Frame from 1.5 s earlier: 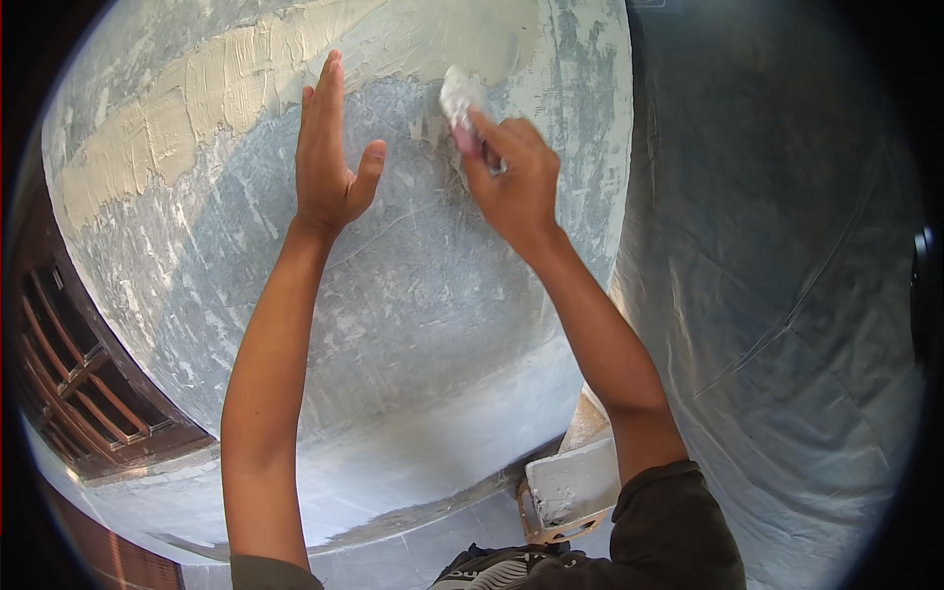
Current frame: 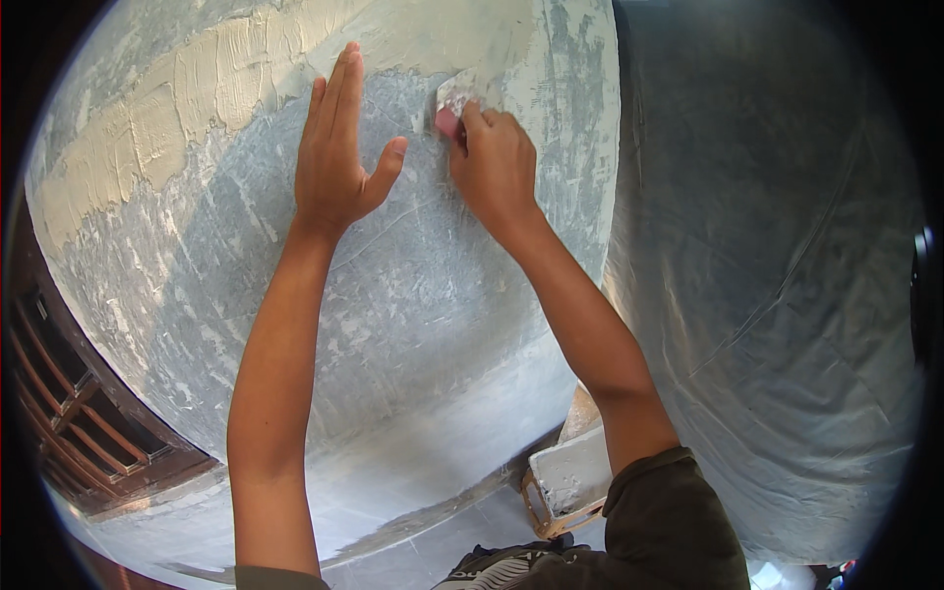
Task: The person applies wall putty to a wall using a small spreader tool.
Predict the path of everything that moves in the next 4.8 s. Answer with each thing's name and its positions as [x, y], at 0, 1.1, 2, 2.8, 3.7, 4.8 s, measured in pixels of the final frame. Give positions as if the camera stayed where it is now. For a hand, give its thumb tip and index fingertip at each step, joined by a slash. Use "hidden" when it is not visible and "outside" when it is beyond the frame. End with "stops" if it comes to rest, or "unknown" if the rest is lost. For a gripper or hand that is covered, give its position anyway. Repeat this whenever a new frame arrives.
small red putty spreader: [456, 106] [526, 39] [533, 40] [507, 39] [513, 49] [483, 122]
left hand: [406, 134]/[362, 52] [413, 138]/[382, 56] [441, 130]/[412, 49] stops
right hand: [470, 136]/[470, 122] [518, 62]/[525, 57] [535, 61]/[538, 35] [515, 62]/[516, 38] [520, 76]/[521, 54] [495, 155]/[489, 120]

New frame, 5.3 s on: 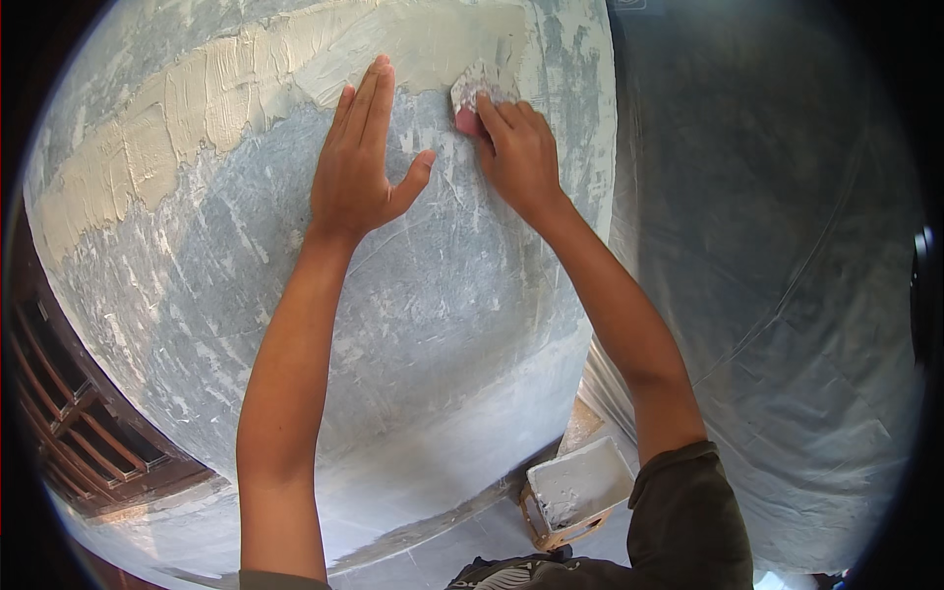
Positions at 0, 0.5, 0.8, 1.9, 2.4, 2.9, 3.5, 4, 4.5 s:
small red putty spreader: [472, 105] [506, 43] [481, 137] [561, 202] [621, 300] [638, 386] [588, 493] [565, 520] [553, 507]
right hand: [487, 135]/[477, 100] [510, 78]/[509, 47] [488, 167]/[485, 133] [565, 223]/[556, 212] [626, 314]/[618, 305] [638, 396]/[633, 393] [591, 503]/[587, 499] [569, 523]/[569, 522] [559, 511]/[560, 508]

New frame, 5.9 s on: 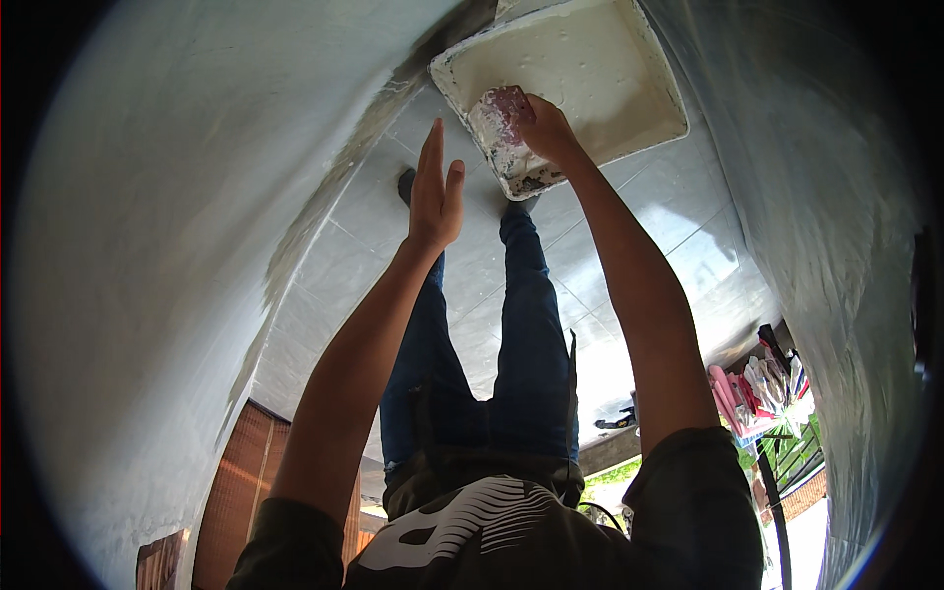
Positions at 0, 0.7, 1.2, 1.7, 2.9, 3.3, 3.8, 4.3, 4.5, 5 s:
small red putty spreader: [504, 115] [523, 92] hidden hidden hidden hidden hidden hidden hidden hidden
right hand: [516, 116]/[512, 107] [531, 102]/[511, 78] unknown

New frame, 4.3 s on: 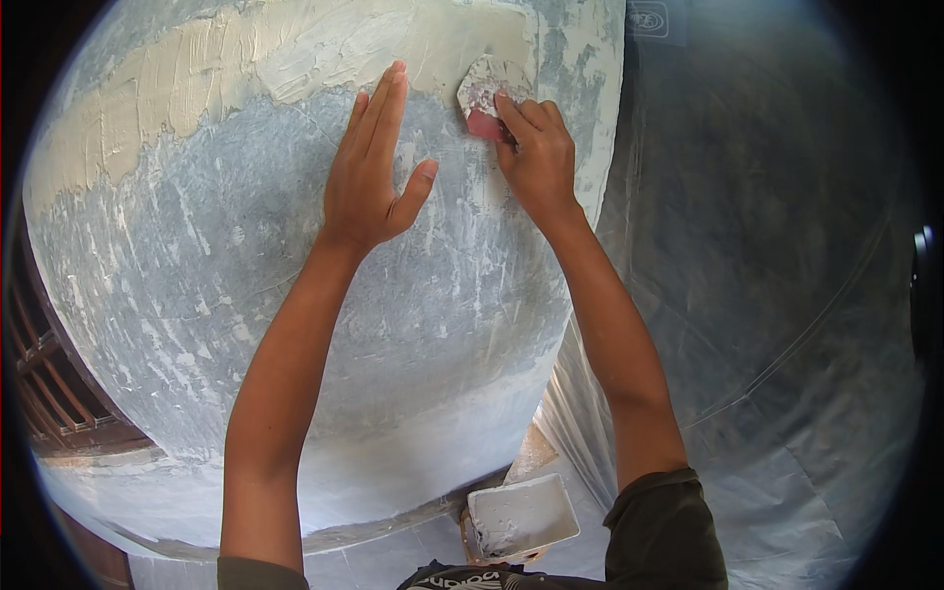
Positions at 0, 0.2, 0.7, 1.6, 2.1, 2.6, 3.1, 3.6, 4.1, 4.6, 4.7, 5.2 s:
small red putty spreader: [488, 100] [484, 128] [538, 47] [537, 48] [485, 80] [459, 135] [489, 99] [520, 90] [464, 135] [461, 86] [440, 101] [501, 79]
right hand: [505, 137]/[498, 98] [500, 163]/[491, 123] [544, 78]/[542, 44] [540, 80]/[539, 47] [494, 118]/[493, 80] [473, 182]/[468, 134] [498, 136]/[502, 96] [521, 132]/[527, 93] [468, 175]/[473, 130] [458, 122]/[471, 98] [441, 139]/[456, 104] [498, 110]/[515, 85]

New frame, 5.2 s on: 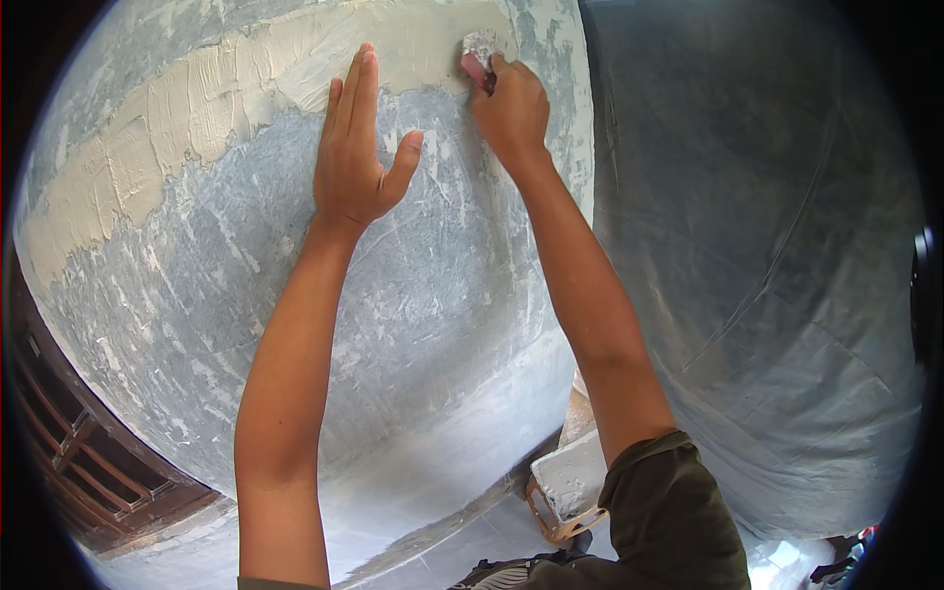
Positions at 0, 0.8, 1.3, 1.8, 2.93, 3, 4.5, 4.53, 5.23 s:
small red putty spreader: [478, 62] [446, 88] [468, 101] [424, 169] [606, 225] [612, 233] [600, 496] [596, 498] [569, 521]
left hand: [412, 129]/[372, 52] [406, 128]/[361, 53] [394, 145]/[345, 69] [380, 144]/[328, 71] [543, 254]/[503, 187] [551, 258]/[512, 193] [560, 458]/[549, 437] [560, 462]/[550, 441] [549, 493]/[538, 475]
right hand: [482, 89]/[491, 64] [452, 118]/[460, 93] [462, 138]/[469, 103] [430, 199]/[433, 165] [613, 234]/[604, 222] [620, 243]/[612, 230] [600, 501]/[598, 499] [599, 503]/[597, 501] [564, 533]/[565, 534]

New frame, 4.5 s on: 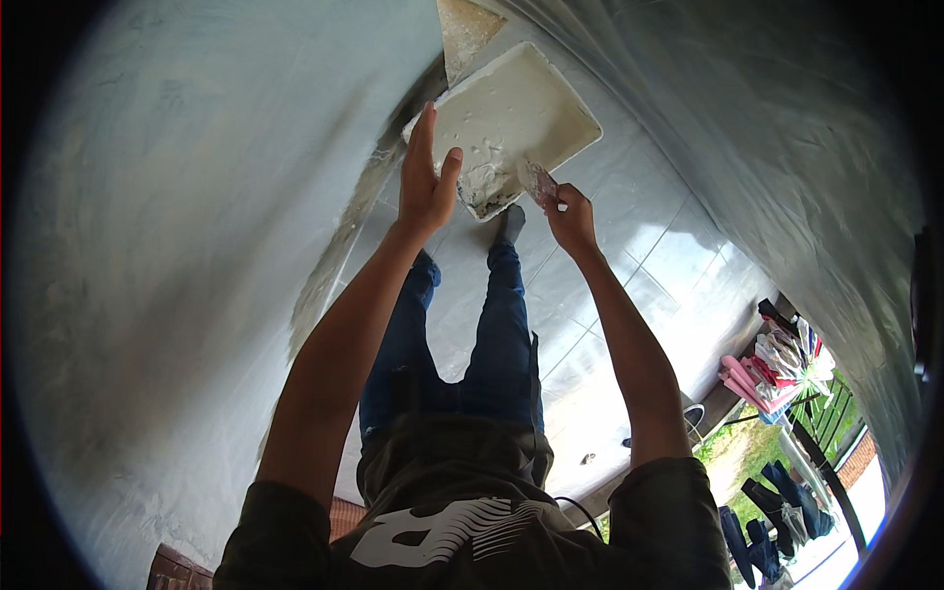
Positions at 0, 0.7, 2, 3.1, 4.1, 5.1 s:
small red putty spreader: [537, 183] [500, 214] [530, 225] [522, 195] [500, 195] [472, 193]
left hand: [455, 149]/[423, 105] [454, 194]/[427, 160] [462, 200]/[431, 164] [441, 215]/[409, 181] [442, 210]/[411, 177] unknown
right hand: [544, 194]/[539, 188] [496, 236]/[499, 237] [533, 232]/[530, 232] [513, 175]/[519, 185] [508, 189]/[511, 176] [480, 189]/[481, 176]

